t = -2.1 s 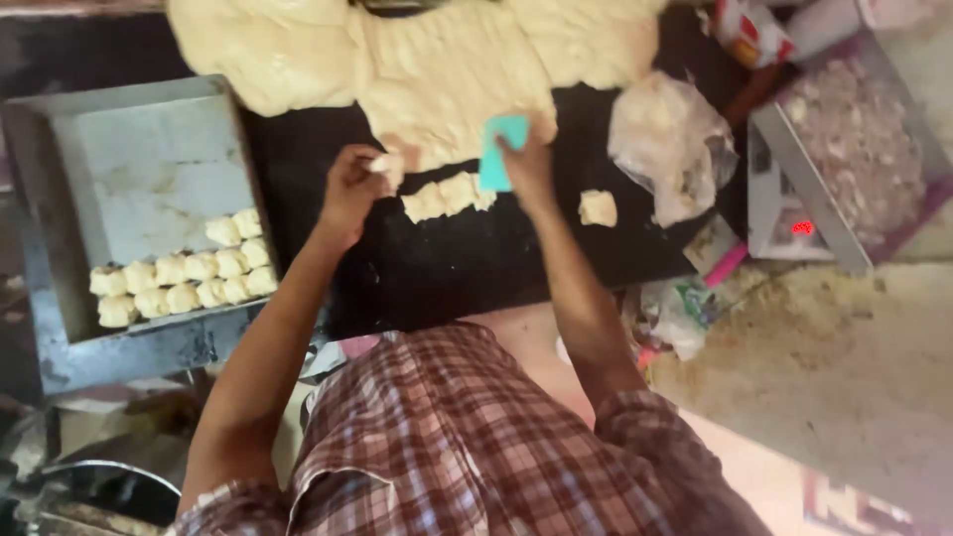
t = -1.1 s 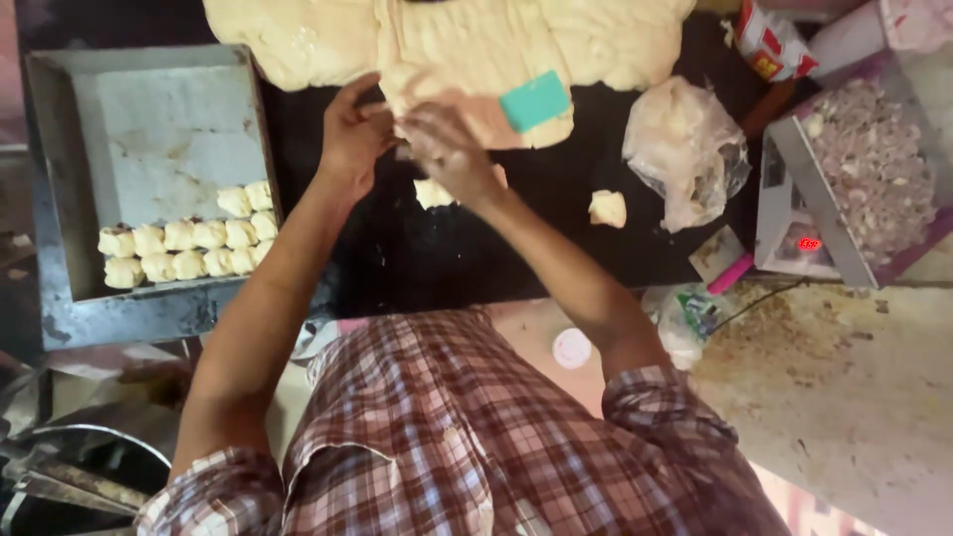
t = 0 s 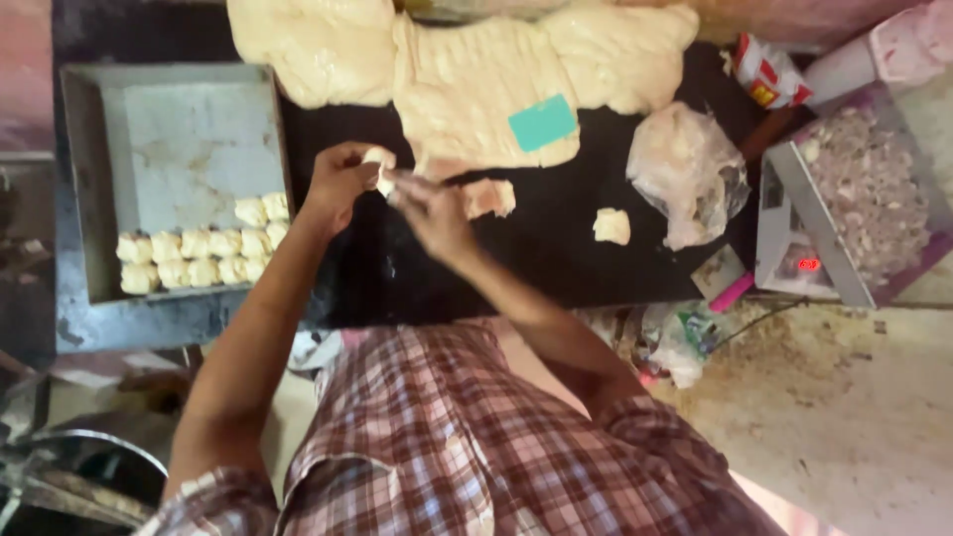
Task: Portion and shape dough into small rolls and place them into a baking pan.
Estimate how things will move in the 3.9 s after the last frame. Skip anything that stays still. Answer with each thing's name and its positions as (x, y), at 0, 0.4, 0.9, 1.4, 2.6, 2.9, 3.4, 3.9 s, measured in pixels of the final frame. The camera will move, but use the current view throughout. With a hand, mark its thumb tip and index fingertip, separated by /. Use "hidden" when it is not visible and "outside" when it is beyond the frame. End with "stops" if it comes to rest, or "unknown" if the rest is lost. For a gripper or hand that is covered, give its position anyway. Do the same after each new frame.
small dough piece: (381, 168) (389, 137) (384, 132) (373, 153) (226, 219) stops
small dough piece: (441, 200) (441, 200) (441, 200) (441, 200) (441, 175) (428, 170) (384, 126) (381, 150)
left hand: (381, 154)/(383, 153) (390, 143)/(399, 131) (388, 141)/(385, 110) (381, 156)/(387, 120) (425, 188)/(425, 143) (423, 150)/(438, 132) (398, 135)/(397, 117) (383, 152)/(386, 129)
right hand: (388, 200)/(385, 188) (402, 173)/(400, 136) (404, 163)/(393, 144) (383, 142)/(376, 118) (458, 168)/(450, 160) (438, 176)/(439, 141) (437, 210)/(435, 193) (403, 200)/(396, 168)

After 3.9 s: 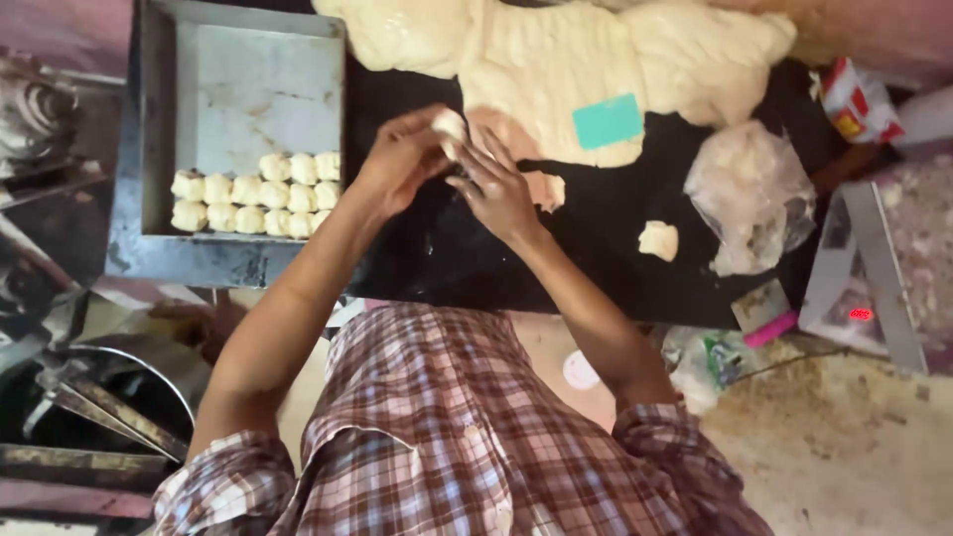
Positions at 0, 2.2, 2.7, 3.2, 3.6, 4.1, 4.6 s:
small dough piece: (450, 131) hidden (279, 164) stops
small dough piece: (552, 165) (552, 165) (533, 131) (527, 141) (502, 134) (474, 139) (408, 166)
left hand: (441, 132)/(447, 110) (310, 152)/(313, 138) (499, 144)/(514, 109) (490, 136)/(507, 114) (485, 143)/(487, 126) (464, 148)/(462, 127) (410, 171)/(423, 154)
right hand: (451, 183)/(451, 150) (496, 188)/(495, 171) (519, 150)/(515, 131) (496, 167)/(506, 126) (497, 168)/(505, 158) (478, 169)/(470, 152) (416, 160)/(418, 115)

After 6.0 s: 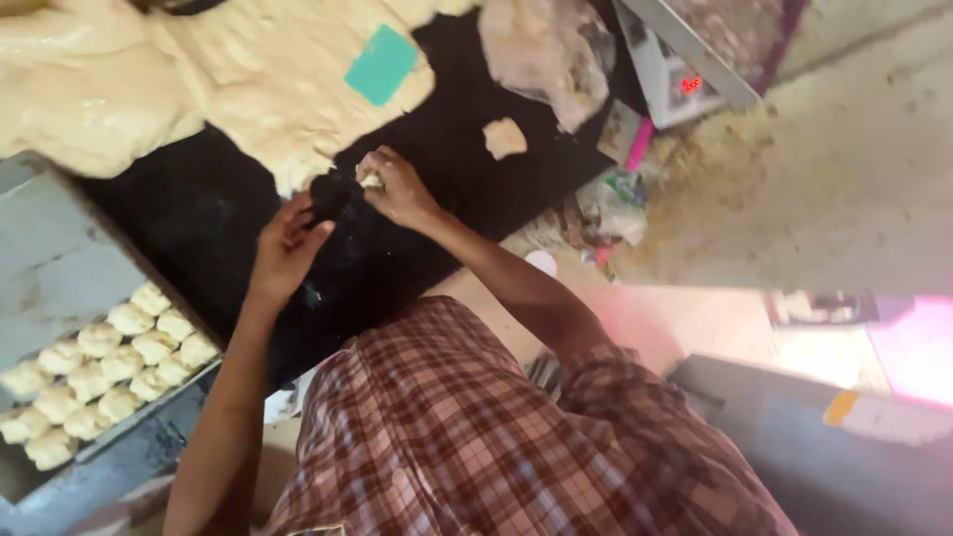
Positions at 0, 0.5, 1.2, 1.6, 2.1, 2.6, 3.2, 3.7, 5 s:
small dough piece: (369, 179) (289, 199) (279, 194) (222, 149) (164, 184) (171, 224) outside hidden outside
small dough piece: (503, 138) (503, 138) (503, 138) (503, 138) (503, 138) (503, 138) (503, 138) (503, 138) (273, 200)
left hand: (327, 223)/(310, 191) (302, 217)/(291, 183) (303, 190)/(290, 169) (254, 152)/(260, 124) (236, 181)/(216, 154) (232, 216)/(228, 180) outside (64, 289)/outside (293, 209)/(282, 194)
right hand: (365, 192)/(355, 176) (344, 181)/(327, 167) (313, 187)/(290, 175) (283, 130)/(276, 102) (297, 200)/(292, 159) (246, 204)/(223, 183) outside (363, 204)/(358, 193) (305, 206)/(305, 192)

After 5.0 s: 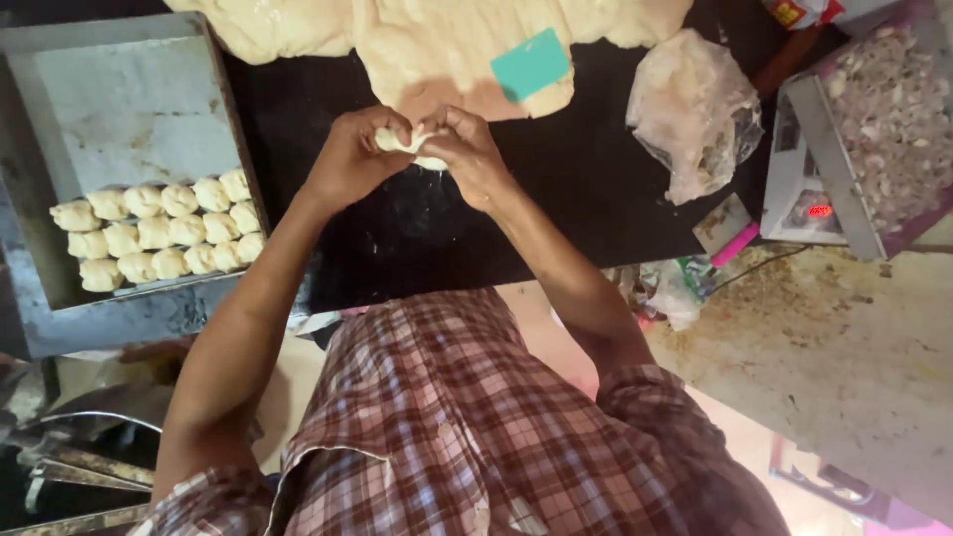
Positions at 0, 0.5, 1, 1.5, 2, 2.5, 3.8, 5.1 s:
small dough piece: (405, 140) (403, 139) (376, 91) (366, 103) (335, 132) (316, 150) (252, 127) (252, 127)
small dough piece: hidden hidden hidden hidden hidden hidden (403, 91) (362, 141)
left hand: (408, 156)/(406, 138) (399, 142)/(396, 125) (383, 98)/(374, 69) (366, 115)/(372, 92) (276, 100)/(256, 48) (308, 152)/(312, 129) (391, 85)/(399, 59) (359, 149)/(371, 115)
right hand: (421, 157)/(426, 144) (412, 150)/(413, 120) (401, 118)/(403, 94) (378, 156)/(376, 120) (305, 142)/(293, 86) (402, 157)/(391, 140) (413, 119)/(406, 86) (375, 136)/(366, 88)

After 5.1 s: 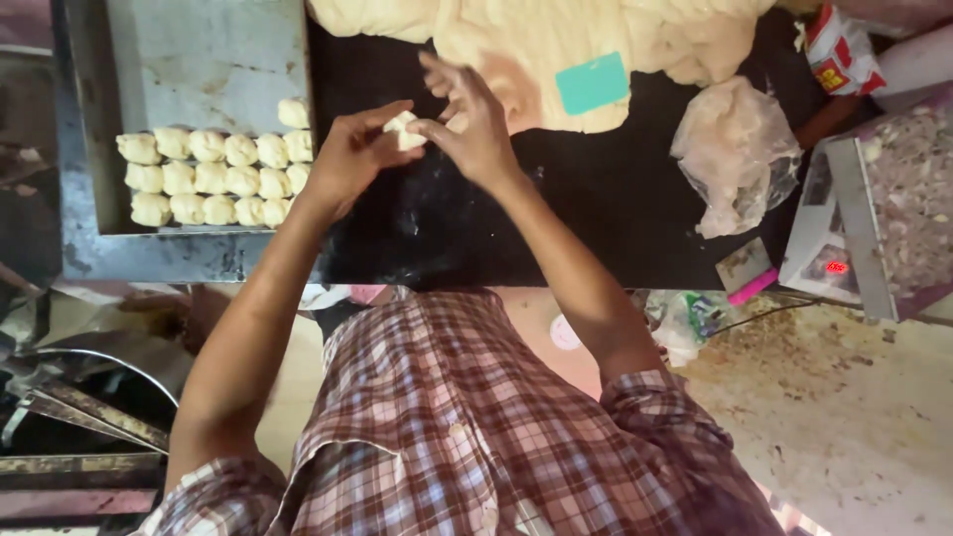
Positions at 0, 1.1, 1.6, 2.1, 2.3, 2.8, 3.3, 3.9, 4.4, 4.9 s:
teal dough scraper: (591, 83) (591, 83) (601, 66) outside outside outside (484, 17) (485, 48) (528, 99) (578, 52)
small dough piece: (405, 131) (296, 107) (262, 126) stops
long dough strip: hidden hidden hidden hidden hidden hidden (458, 63) (458, 63) (458, 63) (436, 65)
left hand: (399, 138)/(416, 106) (307, 115)/(305, 94) (396, 181)/(384, 140) (386, 178)/(374, 146) (385, 171)/(373, 140) (386, 174)/(375, 141) (389, 175)/(378, 143) (393, 180)/(382, 147) (392, 181)/(380, 149) (409, 158)/(402, 134)
right hand: (416, 128)/(416, 79) (564, 126)/(567, 122) (559, 64)/(593, 47) outside outside outside (477, 4)/outside (489, 39)/(480, 21) (523, 73)/(530, 57) (430, 3)/outside

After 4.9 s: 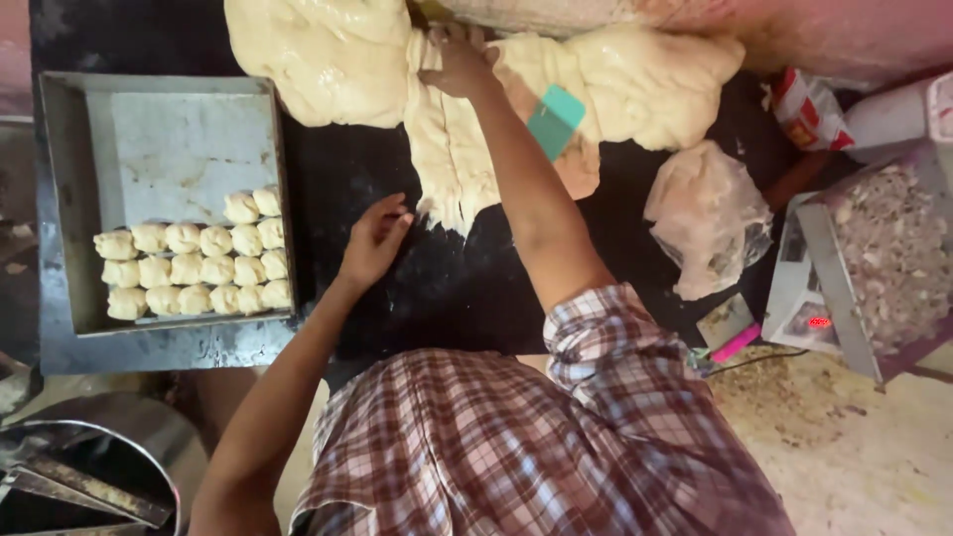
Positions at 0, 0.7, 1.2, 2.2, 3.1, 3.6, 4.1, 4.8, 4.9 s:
teal dough scraper: (552, 122) (552, 122) (552, 122) (552, 122) (448, 154) (466, 152) (501, 207) (586, 217) (615, 194)
long dough strip: (433, 131) (400, 246) (602, 225) (562, 225) (533, 211) (559, 220) stops
small dough piece: hidden hidden hidden hidden hidden (401, 201) (398, 210) stops
left hand: (408, 220)/(402, 197) (398, 262)/(396, 229) (554, 254)/(554, 204) (433, 215)/(428, 210) (397, 215)/(391, 195) (405, 215)/(397, 194) (408, 223)/(399, 197) (400, 225)/(391, 206) (405, 227)/(395, 209)
right hand: (426, 77)/(437, 29) (445, 242)/(435, 218) (640, 261)/(629, 222) (429, 280)/(451, 214) (443, 153)/(469, 120) (456, 163)/(483, 124) (503, 197)/(523, 167) (585, 203)/(621, 179) (603, 185)/(641, 162)

